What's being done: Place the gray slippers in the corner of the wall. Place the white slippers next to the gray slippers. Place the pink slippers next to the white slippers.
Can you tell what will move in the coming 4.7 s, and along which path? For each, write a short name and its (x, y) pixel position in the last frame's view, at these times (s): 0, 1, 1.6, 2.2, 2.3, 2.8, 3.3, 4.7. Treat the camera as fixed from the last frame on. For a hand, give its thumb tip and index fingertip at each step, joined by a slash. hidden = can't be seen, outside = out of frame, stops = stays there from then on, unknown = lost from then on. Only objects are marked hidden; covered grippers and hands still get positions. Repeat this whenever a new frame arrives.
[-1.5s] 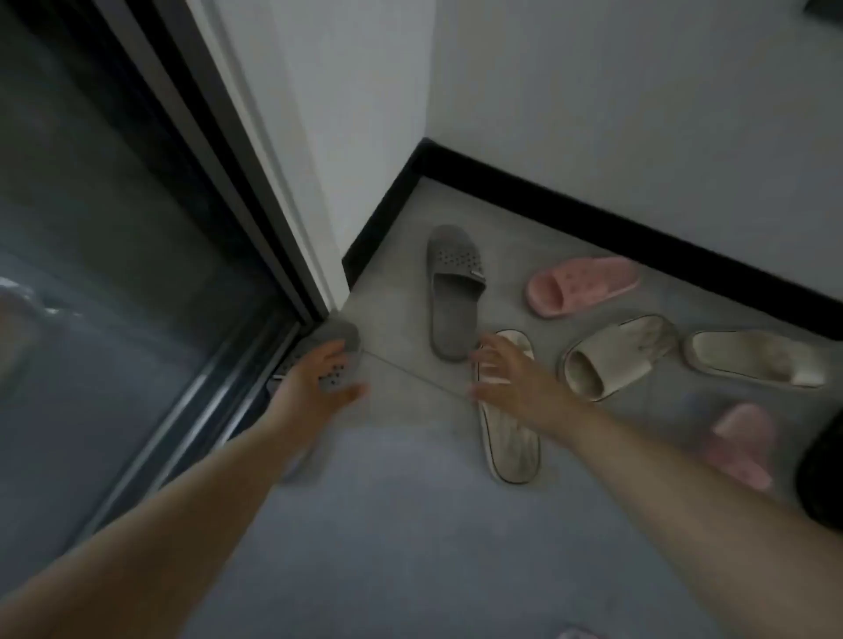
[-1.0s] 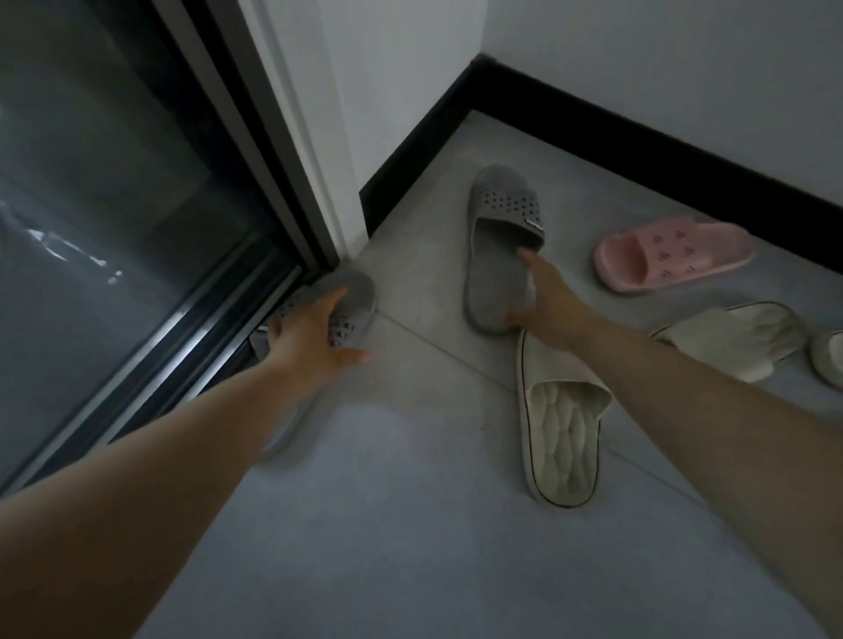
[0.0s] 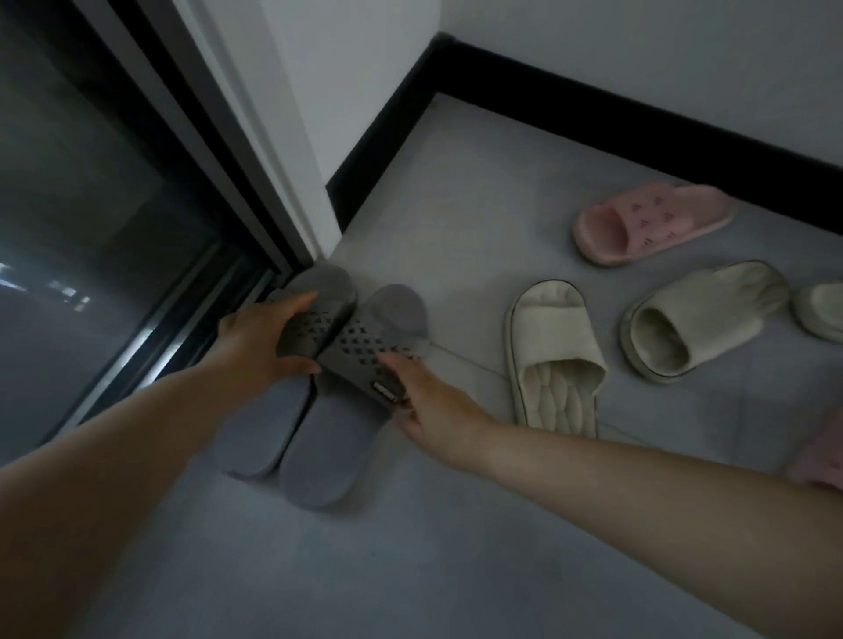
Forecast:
gray perforated slipper: (283, 369) (335, 361) stops
gray perforated slipper: (356, 393) (398, 372) stops
off-white slipper: (556, 365) (530, 406) (480, 442) (522, 406) stops
off-white slipper: (705, 320) (705, 320) (570, 475) stops
pink slipper: (652, 221) (652, 221) (652, 221) (652, 221) (652, 221) (652, 221) (689, 248) (667, 558)
pink slipper: (822, 455) (822, 455) (822, 455) (822, 455) (822, 455) (826, 468) (831, 471) (751, 585)
left hand: (320, 370)/(314, 288) (510, 379)/(538, 321) (465, 426)/(514, 355) (547, 449)/(574, 362) (596, 447)/(618, 358) (658, 290)/(656, 197) (704, 285)/(671, 235) (750, 581)/(776, 528)
right hand: (396, 410)/(379, 351) (699, 429)/(676, 322) (600, 481)/(643, 386) (789, 540)/(768, 444) outside (842, 516)/outside outside outside

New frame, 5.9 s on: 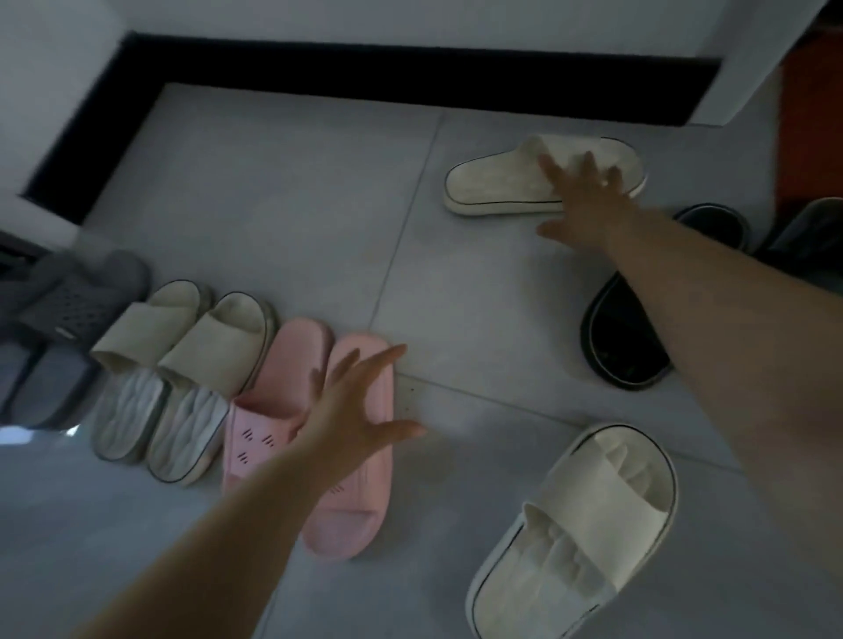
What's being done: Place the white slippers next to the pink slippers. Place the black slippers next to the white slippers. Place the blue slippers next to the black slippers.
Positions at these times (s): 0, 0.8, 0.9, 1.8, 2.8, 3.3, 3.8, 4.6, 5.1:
white slipper with black trim: (543, 175) (478, 459) (475, 483) (416, 507) (464, 491) (491, 483) stops
black slipper: (645, 310) (645, 310) (645, 310) (645, 310) (685, 324) (696, 559) (669, 596) outside outside
black slipper: (806, 244) (806, 244) (806, 244) (806, 244) (808, 309) (833, 623) (816, 612) stops
left hand: (432, 434)/(407, 341) (408, 398)/(367, 383) (427, 450)/(393, 344) (467, 517)/(485, 404) (658, 369)/(693, 292) outside/(702, 535) outside/(685, 576) outside outside
right hand: (535, 225)/(547, 146) (517, 485)/(532, 352) (516, 509)/(532, 380) (571, 598)/(606, 467) (799, 382)/(841, 273) outside/(842, 614) outside outside outside

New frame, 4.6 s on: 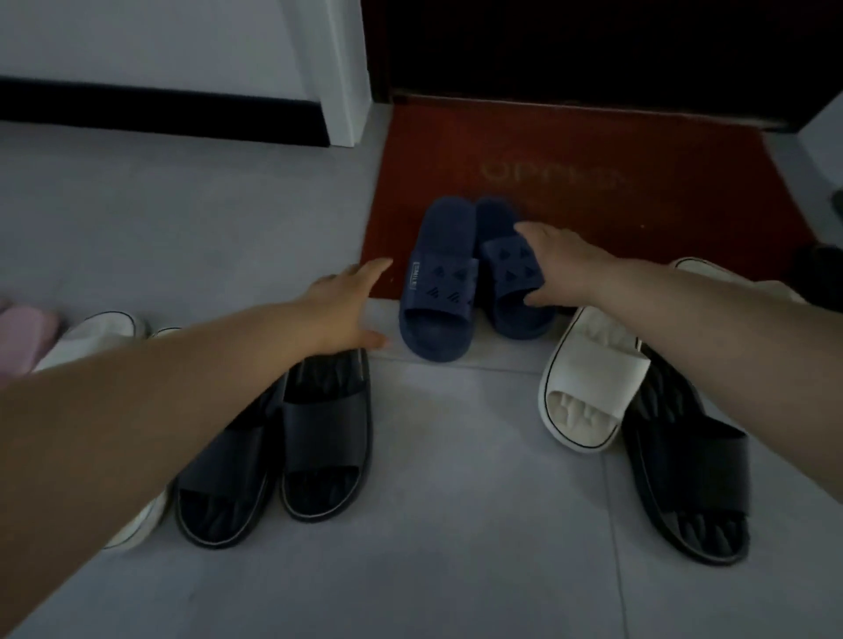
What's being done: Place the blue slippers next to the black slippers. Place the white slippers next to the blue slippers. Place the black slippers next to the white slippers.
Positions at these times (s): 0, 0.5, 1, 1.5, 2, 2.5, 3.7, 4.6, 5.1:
blue slipper: (440, 278) (454, 282) (429, 405) (422, 416) (424, 397) stops
blue slipper: (511, 267) (516, 280) (513, 412) (518, 441) (529, 429) stops
white quilted slipper: (593, 373) (593, 373) (593, 373) (593, 373) (609, 388) (597, 390) (641, 428) (720, 432) (720, 432)
white quilted slipper: (731, 278) (731, 278) (731, 278) (731, 278) (731, 278) (731, 278) (709, 443) (762, 446) (762, 446)
black quilted slipper: (688, 455) (688, 455) (688, 455) (688, 455) (688, 455) outside outside outside outside
black quilted slipper: (819, 277) (819, 277) (819, 277) (819, 277) (819, 277) (819, 277) (819, 277) (819, 277) outside
left hand: (396, 345)/(391, 253) (442, 334)/(454, 254) (427, 466)/(422, 379) (429, 470)/(441, 383) (647, 422)/(648, 344) (635, 401)/(653, 369) (655, 439)/(669, 413) (842, 471)/(834, 423) outside
right hand: (522, 301)/(514, 223) (533, 323)/(520, 254) (552, 460)/(521, 370) (539, 490)/(501, 396) (761, 482)/(739, 388) outside (698, 470)/(692, 433) outside outside

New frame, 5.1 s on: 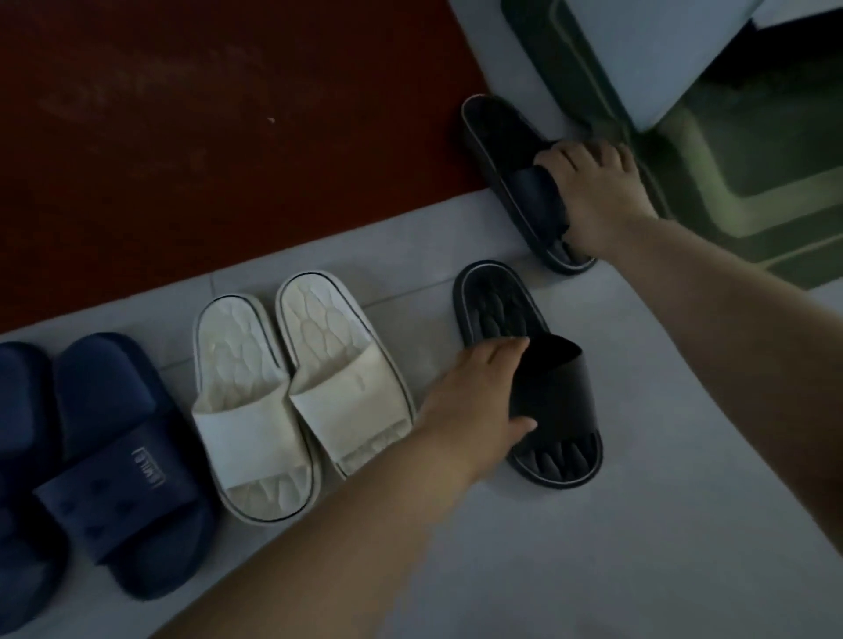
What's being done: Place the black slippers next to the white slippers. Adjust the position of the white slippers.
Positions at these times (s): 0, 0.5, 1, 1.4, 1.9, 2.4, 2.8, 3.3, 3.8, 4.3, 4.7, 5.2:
white quilted slipper: (253, 408) (253, 408) (253, 408) (253, 408) (253, 408) (253, 408) (253, 408) (253, 408) (253, 408) (222, 432) (305, 354) (392, 385)
white quilted slipper: (345, 373) (345, 373) (345, 373) (345, 373) (345, 373) (345, 373) (345, 373) (345, 373) (345, 373) (327, 393) (355, 450) (337, 447)
black quilted slipper: (529, 374) (530, 374) (505, 322) (503, 306) (510, 303) (563, 232) (587, 311) (588, 287) (583, 277) stops
black quilted slipper: (529, 184) (587, 295) (586, 297) (575, 271) (586, 268) (557, 346) (507, 316) (508, 306) (505, 291) stops
left hand: (535, 409)/(526, 323) (526, 408)/(524, 363) (497, 357)/(499, 318) (481, 326)/(497, 291) (446, 302)/(450, 240) (420, 274)/(412, 215) (445, 303)/(452, 257) (501, 335)/(479, 286) (347, 330)/(351, 271) (305, 433)/(326, 379) (327, 451)/(338, 428) (319, 437)/(291, 340)
right hand: (570, 231)/(542, 153) (630, 352)/(585, 281) (620, 344)/(581, 266) (608, 318)/(581, 250) (546, 323)/(532, 253) (566, 270)/(566, 283) (577, 295)/(570, 283) (624, 255)/(656, 233) (398, 359)/(393, 267) (377, 425)/(343, 330) (433, 341)/(438, 262) (409, 377)/(396, 296)

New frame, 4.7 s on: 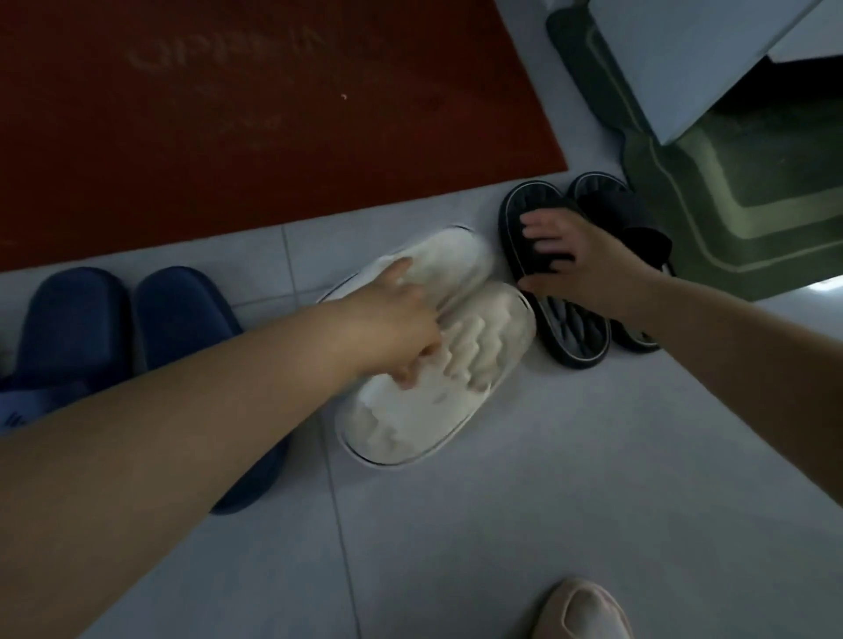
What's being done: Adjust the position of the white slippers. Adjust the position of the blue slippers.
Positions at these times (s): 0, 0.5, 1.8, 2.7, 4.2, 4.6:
blue slipper: (66, 345) (66, 345) (66, 345) (66, 345) (223, 356) (227, 363)
blue slipper: (204, 362) (204, 362) (204, 362) (204, 362) (86, 395) (132, 388)
white quilted slipper: (408, 281) (467, 324) (448, 282) (434, 282) stops
white quilted slipper: (437, 375) (417, 375) (368, 297) (361, 297) stops
left hand: (411, 376)/(417, 360) (401, 366)/(372, 283) (341, 268)/(325, 219) (191, 292)/(196, 239) (99, 336)/(107, 357) (100, 368)/(77, 308)
right hand: (515, 283)/(518, 219) (475, 324)/(468, 252) (484, 262)/(465, 227) (521, 273)/(521, 212) (225, 361)/(206, 267) (221, 357)/(209, 249)

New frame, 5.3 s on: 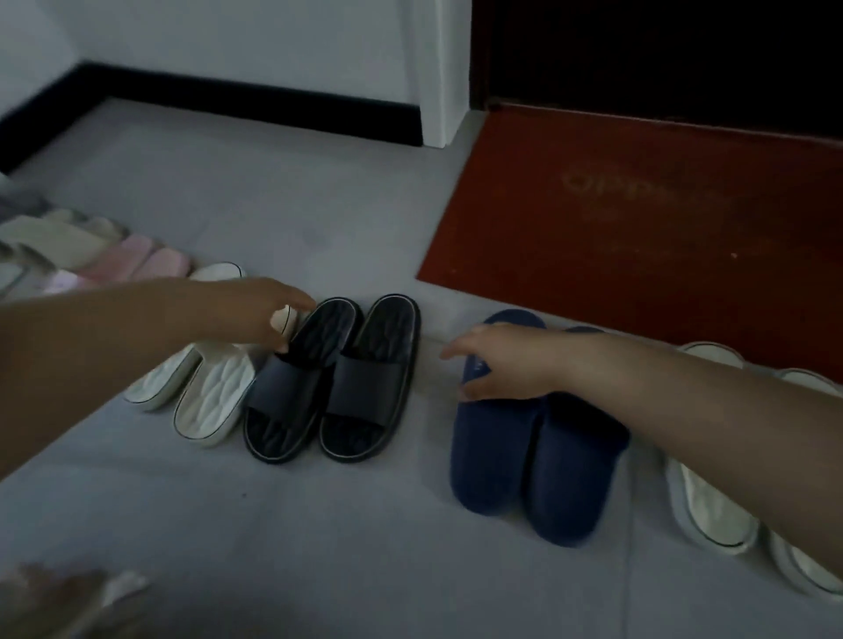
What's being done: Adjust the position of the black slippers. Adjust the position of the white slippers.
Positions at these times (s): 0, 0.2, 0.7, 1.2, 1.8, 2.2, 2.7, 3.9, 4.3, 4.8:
pink slipper: (99, 267) (99, 267) (99, 267) (99, 267) (99, 267) (99, 267) (99, 267) (99, 267) (99, 267) (79, 293)
pink slipper: (158, 267) (158, 267) (158, 267) (158, 267) (158, 267) (158, 267) (158, 267) (158, 267) (158, 267) (126, 312)
white slipper with black trim: (174, 349) (174, 349) (174, 349) (174, 349) (174, 349) (174, 349) (174, 349) (166, 325) (171, 315) (158, 308)
white slipper with black trim: (227, 375) (227, 375) (227, 375) (227, 375) (227, 375) (227, 375) (227, 375) (212, 334) (213, 317) (176, 312)
black slipper: (300, 382) (287, 382) (289, 378) (351, 398) (383, 392) (381, 398) (390, 383) (352, 358) stops
black slipper: (371, 377) (361, 377) (345, 368) (341, 306) (322, 374) (315, 385) (328, 363) (309, 345) stops
left hand: (288, 351)/(314, 313) (274, 387)/(326, 344) (281, 389)/(352, 354) (357, 343)/(377, 328) (333, 350)/(371, 300) (317, 367)/(352, 309) (333, 341)/(356, 294) (166, 309)/(205, 284) (191, 296)/(228, 263) (58, 297)/(105, 273)
right hand: (454, 391)/(436, 349) (347, 411)/(366, 340) (306, 400)/(345, 370) (315, 360)/(397, 310) (411, 394)/(421, 324) (400, 376)/(420, 327) (404, 357)/(444, 334) (201, 322)/(197, 329) (216, 322)/(203, 323) (71, 325)/(114, 275)

